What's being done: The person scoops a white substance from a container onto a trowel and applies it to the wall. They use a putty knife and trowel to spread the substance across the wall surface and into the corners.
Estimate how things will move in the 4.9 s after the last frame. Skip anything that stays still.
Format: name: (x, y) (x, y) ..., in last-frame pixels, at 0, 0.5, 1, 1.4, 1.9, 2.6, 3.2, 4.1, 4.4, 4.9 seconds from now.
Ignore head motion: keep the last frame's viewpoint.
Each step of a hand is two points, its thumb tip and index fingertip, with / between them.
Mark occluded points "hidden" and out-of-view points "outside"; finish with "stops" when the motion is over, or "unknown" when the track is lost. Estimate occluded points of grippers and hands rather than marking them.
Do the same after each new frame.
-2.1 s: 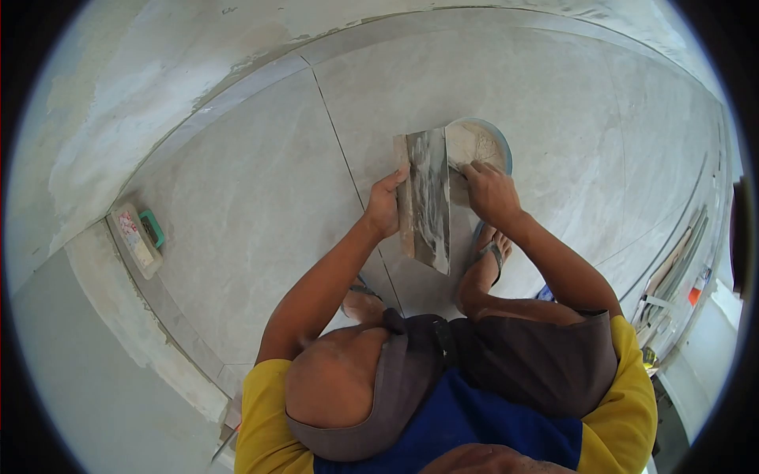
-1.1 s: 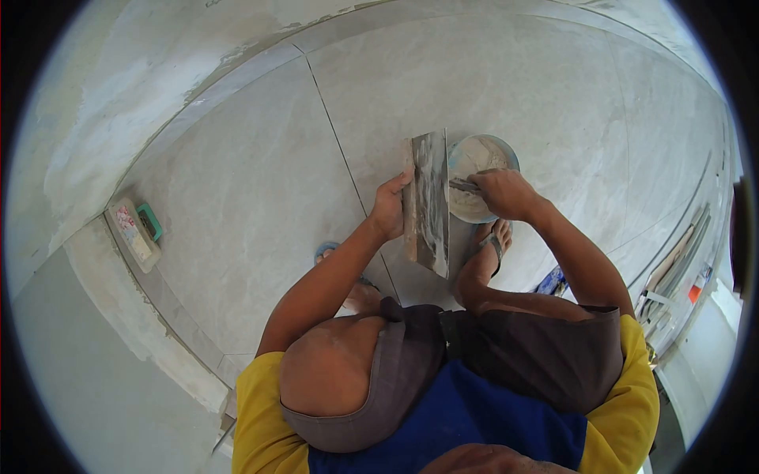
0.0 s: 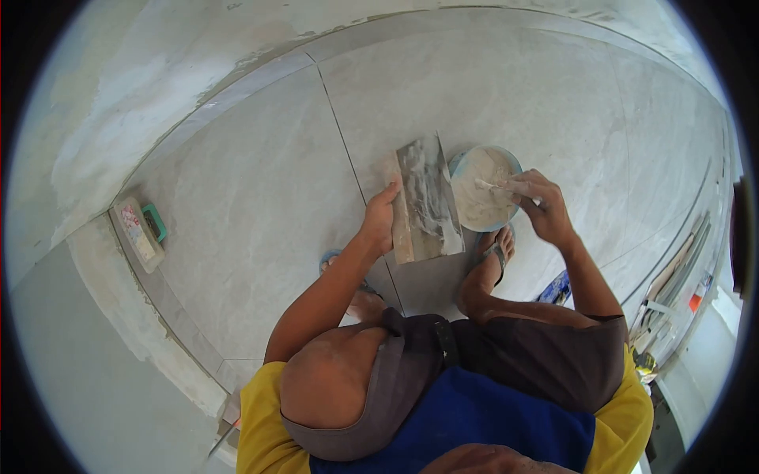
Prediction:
wide steel trowel with wooden grip: (426, 199) (398, 190) (345, 170) (255, 183) (275, 221) (352, 261) (356, 303) (355, 262) stops
small steel putty knife: (504, 187) (451, 181) (442, 175) (412, 124) (234, 124) (254, 11) (118, 128) (309, 11) outside (336, 45)
left hand: (395, 175)/(416, 180) (367, 167)/(392, 161) (302, 166)/(324, 147) (235, 225)/(234, 204) (288, 246)/(263, 231) (340, 265)/(324, 251) stops
right hand: (512, 205)/(503, 188) (463, 199)/(442, 182) (457, 150)/(430, 145) (432, 116)/(410, 104) (241, 107)/(230, 96) (250, 12)/(251, 4) (127, 148)/(121, 104) (297, 39)/(316, 1) (298, 17)/outside (340, 43)/(330, 39)

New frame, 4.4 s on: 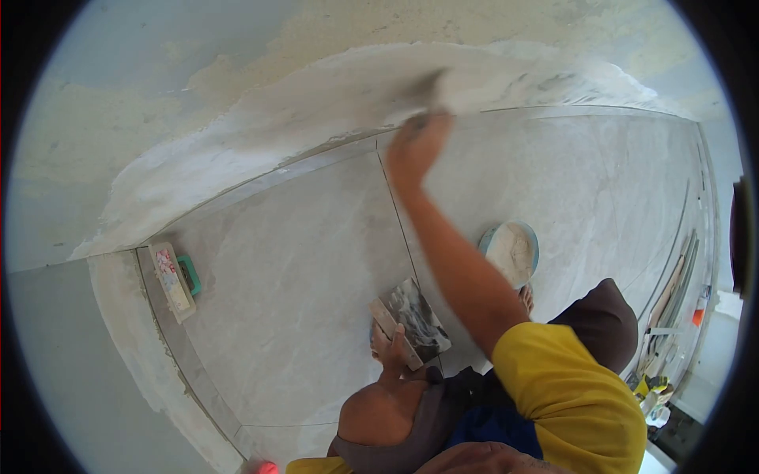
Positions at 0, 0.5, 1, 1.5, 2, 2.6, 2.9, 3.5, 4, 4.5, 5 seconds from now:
wide steel trowel with wooden grip: (412, 322) (411, 320) (411, 321) (411, 321) (405, 337) (412, 321) stops
small steel putty knife: (432, 101) (427, 142) (443, 135) (500, 103) (323, 144) (476, 88) (474, 109) (518, 106) (481, 112) (390, 131) (408, 100)
right hand: (413, 116)/(429, 105) (431, 142)/(422, 136) (442, 134)/(434, 125) (502, 100)/(493, 86) (314, 164)/(327, 138) (481, 92)/(469, 86) (458, 123)/(460, 118) (499, 113)/(505, 106) (463, 129)/(473, 121) (385, 153)/(393, 131) (409, 130)/(430, 90)

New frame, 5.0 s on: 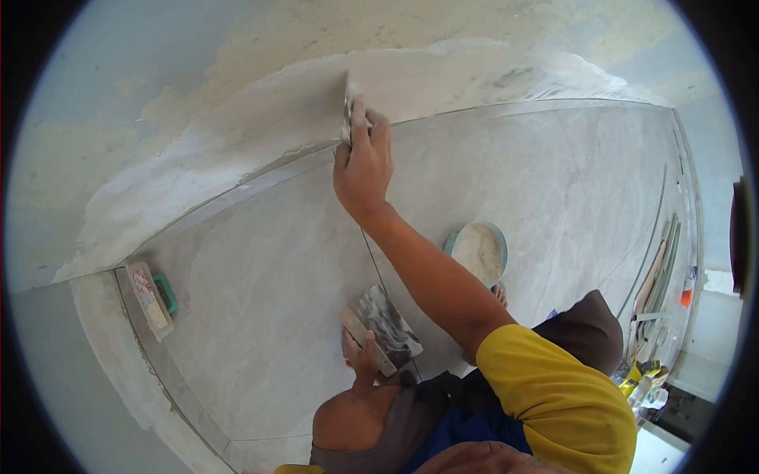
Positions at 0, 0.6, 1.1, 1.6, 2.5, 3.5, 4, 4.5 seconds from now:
small steel putty knife: (350, 110) (305, 108) (439, 88) (423, 53) (267, 167) (444, 56) (514, 74) (526, 88)
right hand: (353, 140)/(370, 98) (316, 136)/(324, 94) (447, 103)/(444, 73) (406, 85)/(437, 46) (306, 174)/(295, 133) (415, 86)/(441, 66) (490, 88)/(510, 65) (505, 102)/(524, 86)

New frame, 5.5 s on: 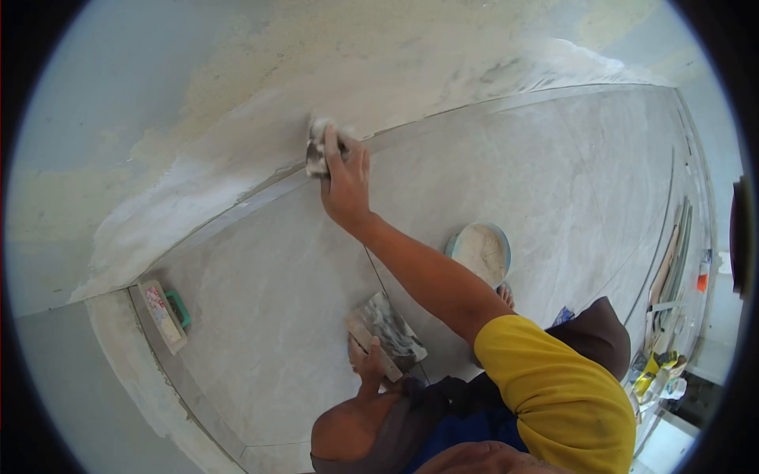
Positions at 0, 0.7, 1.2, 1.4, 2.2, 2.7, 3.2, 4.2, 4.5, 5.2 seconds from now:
wide steel trowel with wooden grip: (387, 334) (388, 336) (387, 335) (387, 335) (386, 334) (386, 334) (387, 333) (273, 331) (233, 356) (246, 347)
small steel putty knife: (324, 146) (280, 175) (409, 110) (362, 152) (448, 131) (462, 116) (345, 134) (281, 295) (275, 260) (506, 215)
left hand: (376, 339)/(356, 328) (376, 339)/(356, 327) (377, 339)/(358, 328) (376, 339)/(359, 328) (377, 339)/(358, 328) (376, 338)/(358, 327) (376, 338)/(358, 327) (249, 342)/(257, 323) (214, 370)/(212, 355) (223, 344)/(233, 331)
right hand: (339, 166)/(338, 127) (308, 185)/(298, 143) (399, 127)/(411, 115) (366, 159)/(365, 147) (447, 123)/(439, 116) (453, 113)/(445, 103) (339, 158)/(351, 140) (297, 297)/(272, 301) (298, 267)/(279, 264) (509, 215)/(512, 214)

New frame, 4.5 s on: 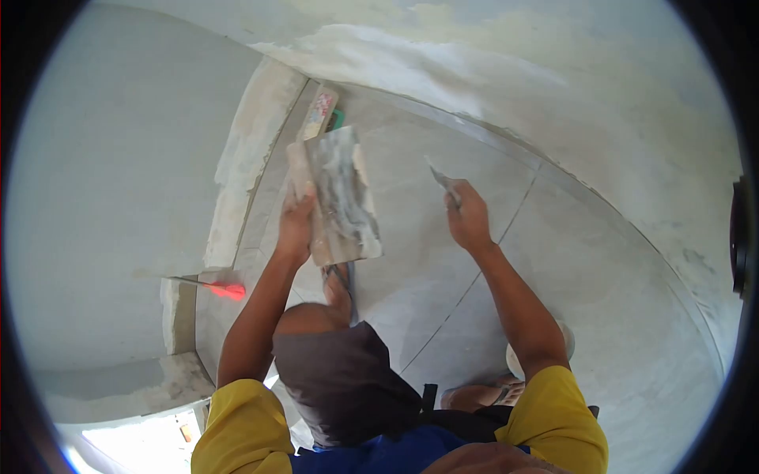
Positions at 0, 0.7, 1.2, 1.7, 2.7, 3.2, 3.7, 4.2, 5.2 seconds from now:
wide steel trowel with wooden grip: (337, 197) (349, 202) (344, 196) (283, 166) (327, 238) (293, 157) (287, 170) (284, 216) (316, 237)
small steel putty knife: (442, 179) (590, 356) (431, 240) (330, 153) (292, 83) (295, 74) (296, 78) (301, 78) (310, 72)
round blue tub of white putty: (540, 351) (555, 350) (421, 277) stops
plastic box with green handle holding a phone: (321, 114) (321, 114) (321, 114) (321, 114) (321, 114) (315, 123) (310, 147) (303, 170) (303, 170)
left hand: (313, 188)/(324, 179) (338, 182)/(354, 183) (339, 176)/(352, 183) (273, 174)/(283, 171) (319, 239)/(321, 237) (289, 167)/(292, 164) (286, 182)/(284, 177) (281, 227)/(279, 217) (311, 233)/(315, 237)
right hand: (450, 202)/(441, 184) (591, 359)/(593, 362) (431, 245)/(434, 242) (327, 155)/(335, 153) (296, 92)/(292, 91) (301, 83)/(295, 83) (302, 87)/(296, 87) (306, 86)/(300, 86) (316, 83)/(311, 79)

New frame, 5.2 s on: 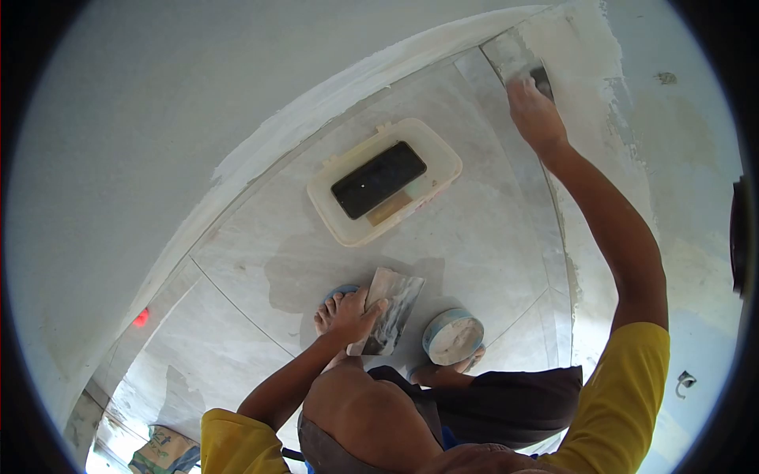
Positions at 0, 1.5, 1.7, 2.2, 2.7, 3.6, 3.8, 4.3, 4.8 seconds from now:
wide steel trowel with wooden grip: (389, 310) (389, 307) (387, 306) (386, 306) (389, 306) (436, 336) (438, 335) (435, 321) (399, 310)
small steel putty knife: (531, 83) (544, 94) (527, 47) (580, 154) (609, 236) (457, 337) (459, 335) (458, 334) (571, 244)
left hand: (383, 303)/(364, 295) (382, 302)/(368, 291) (381, 302)/(367, 292) (380, 299)/(369, 290) (381, 291)/(374, 282) (448, 305)/(451, 320) (451, 303)/(452, 321) (446, 289)/(455, 303) (386, 281)/(388, 285)
right hand: (521, 101)/(515, 82) (534, 112)/(520, 88) (519, 73)/(505, 49) (569, 168)/(565, 142) (598, 245)/(602, 216) (461, 345)/(468, 335) (460, 338)/(464, 333) (461, 336)/(454, 331) (579, 256)/(574, 241)

